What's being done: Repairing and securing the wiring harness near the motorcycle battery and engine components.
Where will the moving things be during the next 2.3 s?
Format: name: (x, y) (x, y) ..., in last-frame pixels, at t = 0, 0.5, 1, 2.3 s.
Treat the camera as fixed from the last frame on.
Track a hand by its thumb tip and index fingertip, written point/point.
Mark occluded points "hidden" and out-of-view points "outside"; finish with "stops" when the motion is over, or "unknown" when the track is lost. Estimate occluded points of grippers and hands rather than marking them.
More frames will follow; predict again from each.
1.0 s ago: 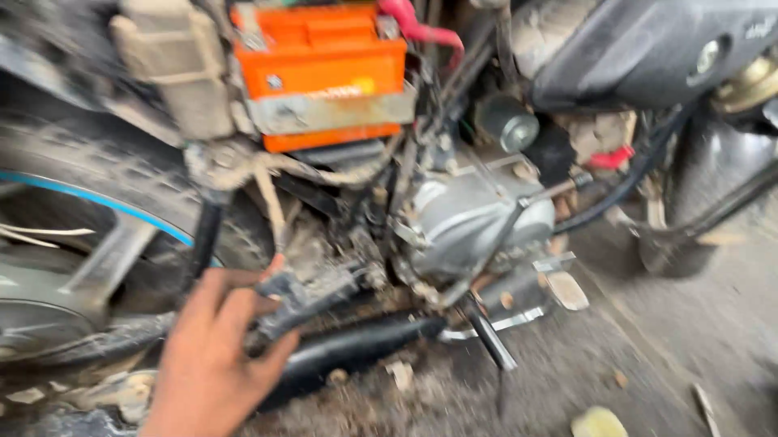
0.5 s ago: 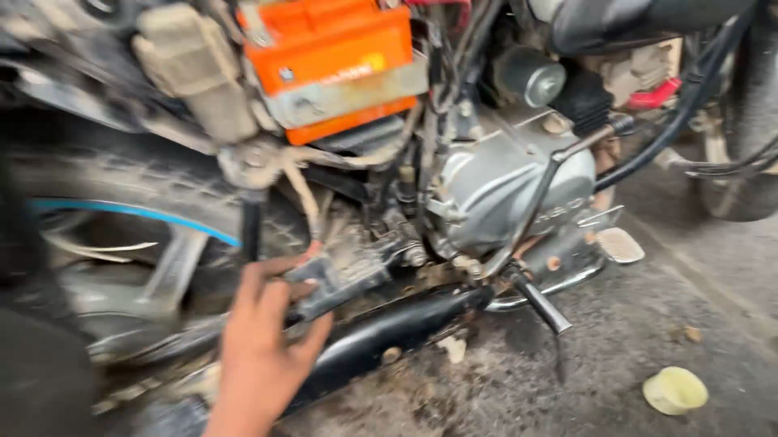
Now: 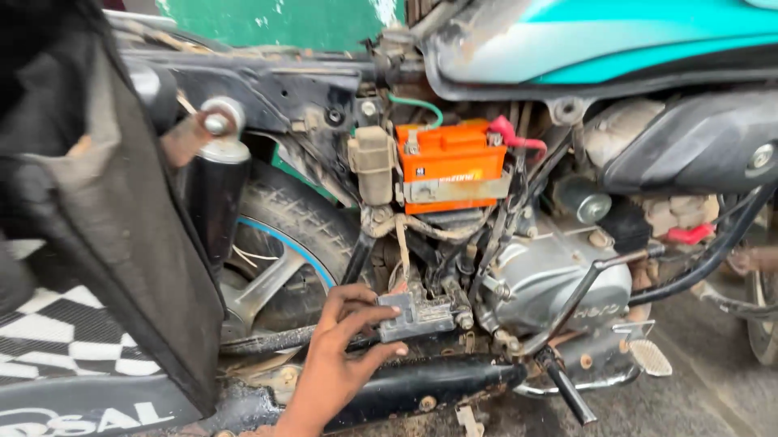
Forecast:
small grey wired fuse box: (415, 316) (372, 319) (370, 314) (382, 301)
left hand: (402, 349)/(394, 312) (366, 340)/(326, 303) (382, 341)/(345, 321) (397, 319)/(367, 308)

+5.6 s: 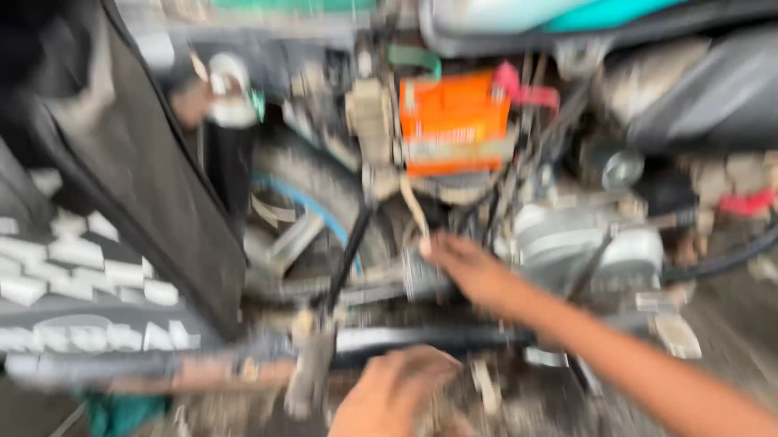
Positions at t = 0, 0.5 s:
small grey wired fuse box: (424, 272) (434, 214)
left hand: (457, 407)/(446, 353) (485, 317)/(475, 278)
right hand: (424, 236)/(419, 241) (436, 189)/(424, 212)

